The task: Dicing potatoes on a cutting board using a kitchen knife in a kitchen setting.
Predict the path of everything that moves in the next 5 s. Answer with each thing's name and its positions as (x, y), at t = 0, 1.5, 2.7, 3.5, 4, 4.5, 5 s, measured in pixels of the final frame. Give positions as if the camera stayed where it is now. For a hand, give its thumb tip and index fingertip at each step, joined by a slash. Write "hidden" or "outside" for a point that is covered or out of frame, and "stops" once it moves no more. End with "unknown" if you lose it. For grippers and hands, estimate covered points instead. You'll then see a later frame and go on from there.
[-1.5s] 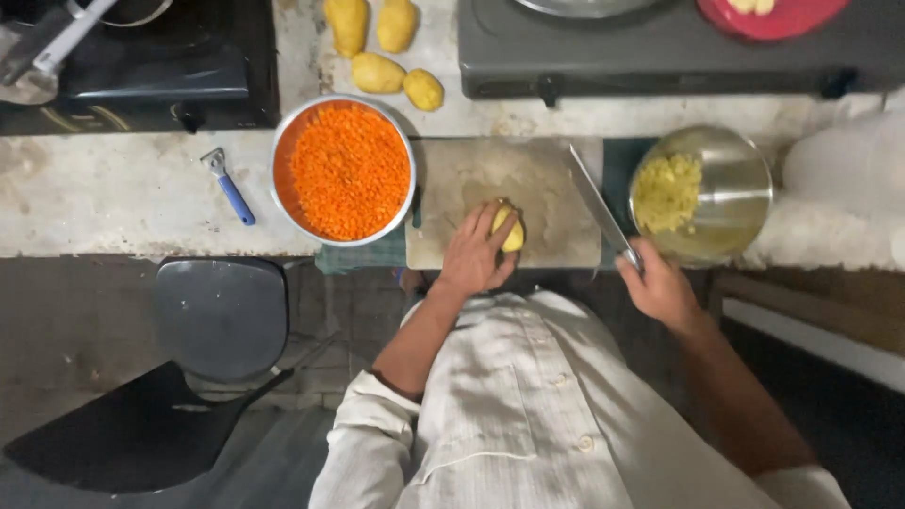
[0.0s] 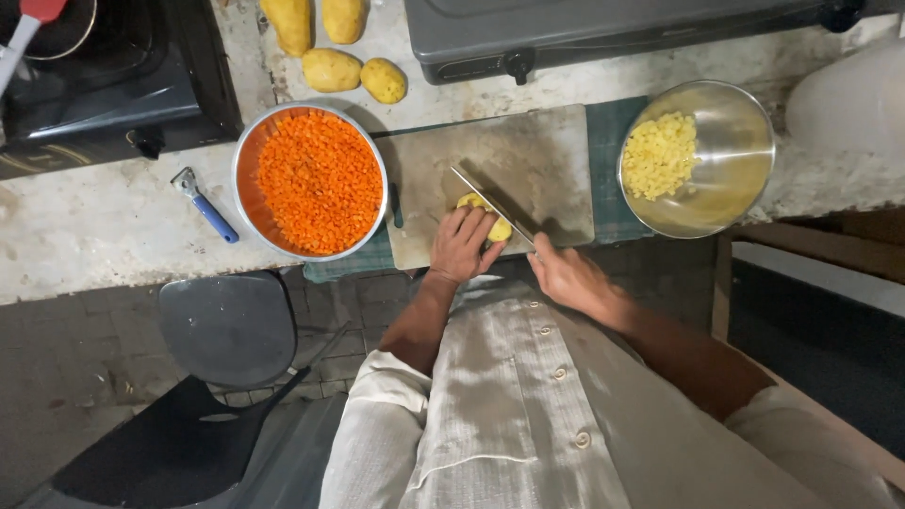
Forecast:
steel cleaver knife: (493, 205) (501, 214) (510, 233) (487, 205) (506, 224) (508, 232) (494, 217)
right hand: (535, 261)/(538, 244) (543, 268)/(549, 263) (554, 287)/(564, 285) (525, 253)/(531, 237) (547, 281)/(557, 272) (550, 287)/(559, 280) (537, 270)/(542, 260)

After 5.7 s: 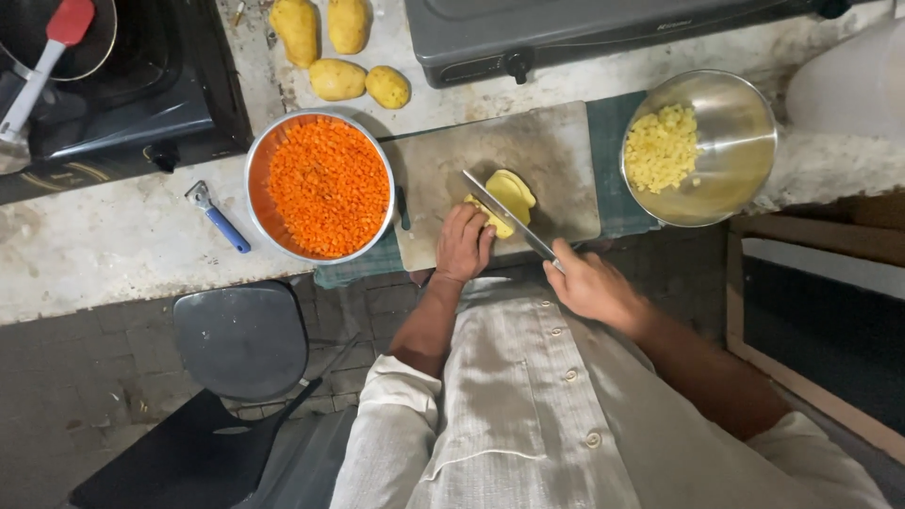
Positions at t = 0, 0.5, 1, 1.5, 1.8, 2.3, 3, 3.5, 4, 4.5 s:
steel cleaver knife: (506, 215) (511, 226) (485, 210) (505, 205) (520, 198) (507, 228) (498, 221) (489, 214) (501, 215) (500, 221)
right hand: (548, 271)/(557, 261) (555, 281)/(563, 273) (523, 252)/(531, 246) (541, 254)/(549, 240) (553, 254)/(562, 246) (546, 283)/(558, 277) (539, 268)/(550, 264) (527, 255)/(533, 240) (544, 262)/(552, 252) (545, 269)/(553, 258)

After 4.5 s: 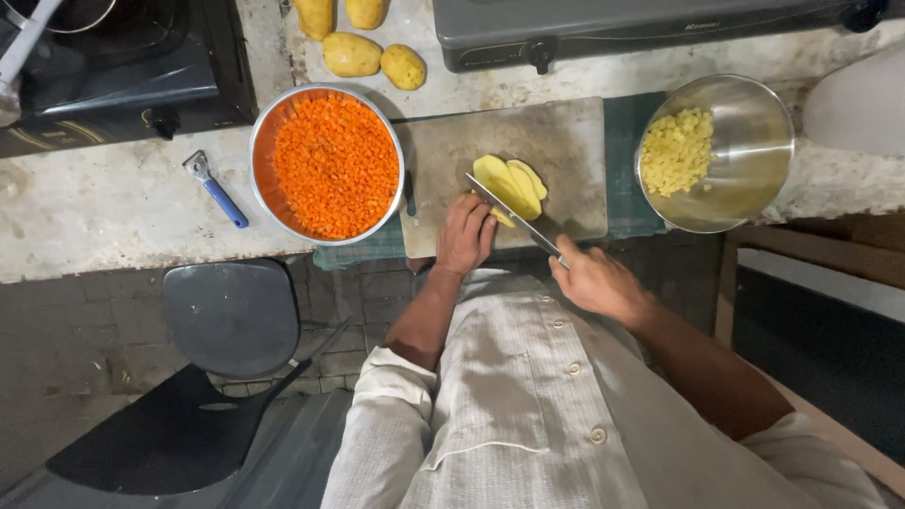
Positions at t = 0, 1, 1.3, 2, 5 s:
steel cleaver knife: (512, 213) (498, 200) (547, 173) (564, 204) (563, 137)
peeled yellow potato: (502, 199) (504, 193) (503, 193) (508, 192) (466, 201)
left hand: (496, 218)/(491, 204) (498, 216)/(494, 200) (512, 226)/(489, 193) (529, 227)/(485, 162) (479, 234)/(467, 163)
right hand: (554, 266)/(563, 255) (530, 250)/(535, 230) (570, 238)/(579, 235) (581, 266)/(593, 268) outside

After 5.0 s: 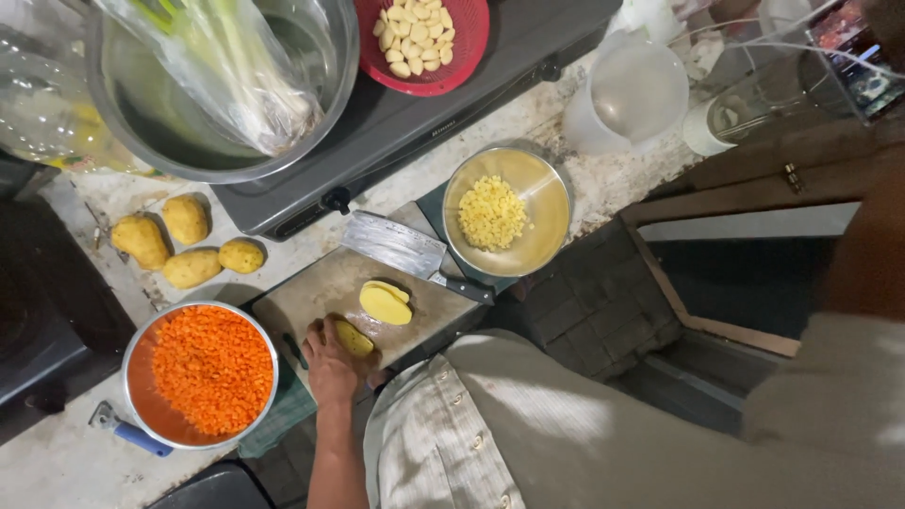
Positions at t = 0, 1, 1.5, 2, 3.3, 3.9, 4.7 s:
steel cleaver knife: (402, 250) (398, 251) (427, 267) (459, 257) (434, 280) (379, 329) (404, 314)
peeled yellow potato: (352, 338) (369, 335) (365, 341) (365, 341) (365, 341) (357, 335) (385, 319)
stack of potato slices: (385, 303) (385, 303) (398, 311) (415, 266) (404, 259) stops
left hand: (371, 364)/(330, 311) (389, 353)/(332, 314) (392, 310)/(399, 292) (416, 262)/(419, 254) (353, 308)/(340, 284) (385, 355)/(330, 327) (410, 334)/(356, 310)
right hand: outside/(857, 120) (455, 304)/(436, 265) (484, 327)/(465, 292) (506, 334)/(494, 295) (483, 347)/(470, 322) (420, 364)/(408, 344) (446, 350)/(440, 333)

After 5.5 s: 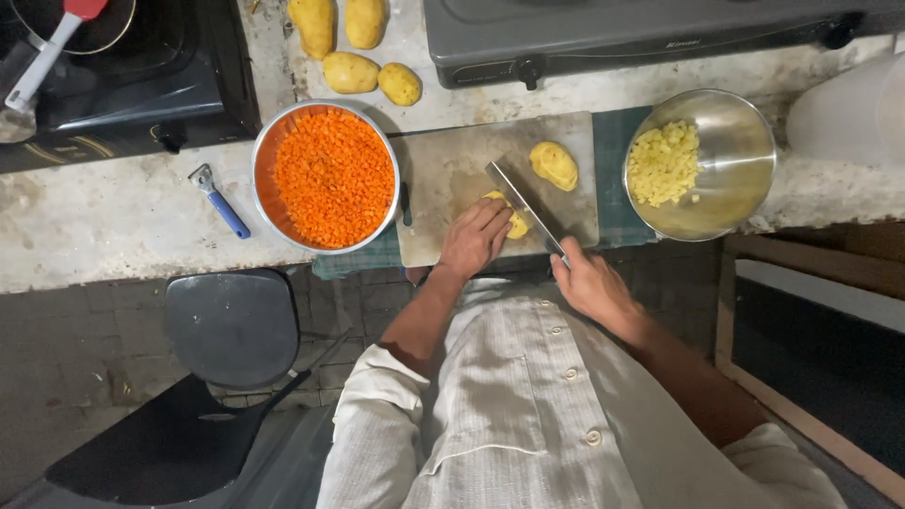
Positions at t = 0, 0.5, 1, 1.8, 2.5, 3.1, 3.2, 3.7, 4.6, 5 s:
steel cleaver knife: (526, 209) (519, 205) (516, 198) (524, 209) (518, 210) (512, 197) (515, 199) (517, 211) (510, 202) (511, 211)
left hand: (513, 224)/(513, 212) (510, 220)/(511, 208) (520, 235)/(509, 204) (528, 243)/(499, 196) (518, 227)/(513, 212) (517, 231)/(511, 218) (516, 231)/(511, 218) stops
right hand: (555, 262)/(563, 258) (551, 257)/(557, 246) (546, 250)/(553, 238) (556, 262)/(565, 254) (552, 261)/(559, 255) (548, 246)/(554, 231) (550, 249)/(555, 234) (551, 261)/(557, 253) (545, 250)/(551, 241) (546, 260)/(553, 252)

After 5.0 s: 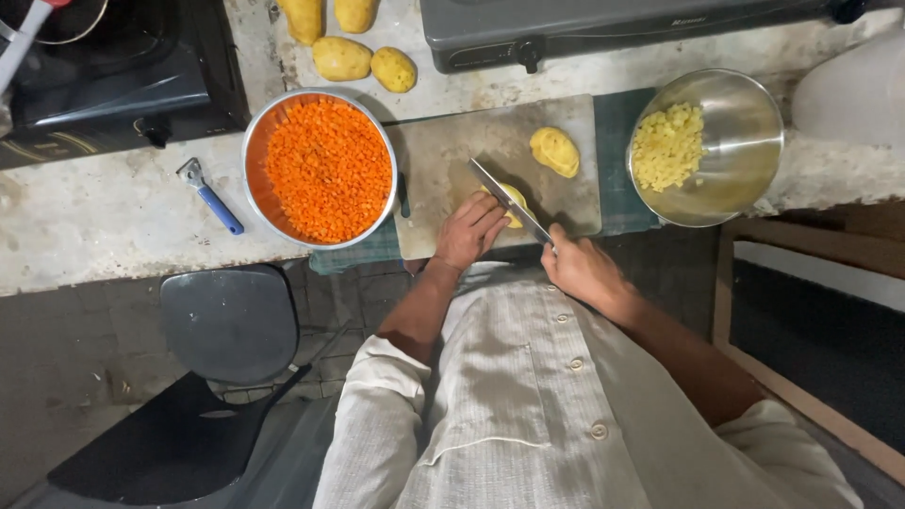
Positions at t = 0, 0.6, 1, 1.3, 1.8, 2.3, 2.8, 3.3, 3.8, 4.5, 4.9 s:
steel cleaver knife: (511, 201) (503, 195) (510, 203) (504, 201) (508, 199) (506, 205) (502, 201) (504, 204) (500, 201) (571, 168) (571, 184)
peeled yellow potato: (505, 205) (504, 198) (504, 200) (506, 199) (512, 195) (508, 194) (517, 187) (518, 189) (518, 185) (525, 184) (526, 192)
left hand: (509, 220)/(508, 211) (509, 222)/(508, 213) (506, 222)/(505, 214) (507, 220)/(507, 212) (503, 222)/(502, 215) (500, 222)/(499, 215) (499, 221)/(499, 217) (499, 220)/(499, 216) (496, 222)/(497, 216) (513, 206)/(522, 181) (505, 201)/(542, 176)
right hand: (548, 251)/(554, 243) (537, 241)/(542, 230) (547, 253)/(553, 245) (542, 251)/(546, 245) (544, 249)/(551, 241) (543, 257)/(550, 253) (538, 248)/(541, 241) (540, 254)/(545, 247) (534, 248)/(538, 238) (589, 233)/(596, 230) (589, 245)/(603, 242)

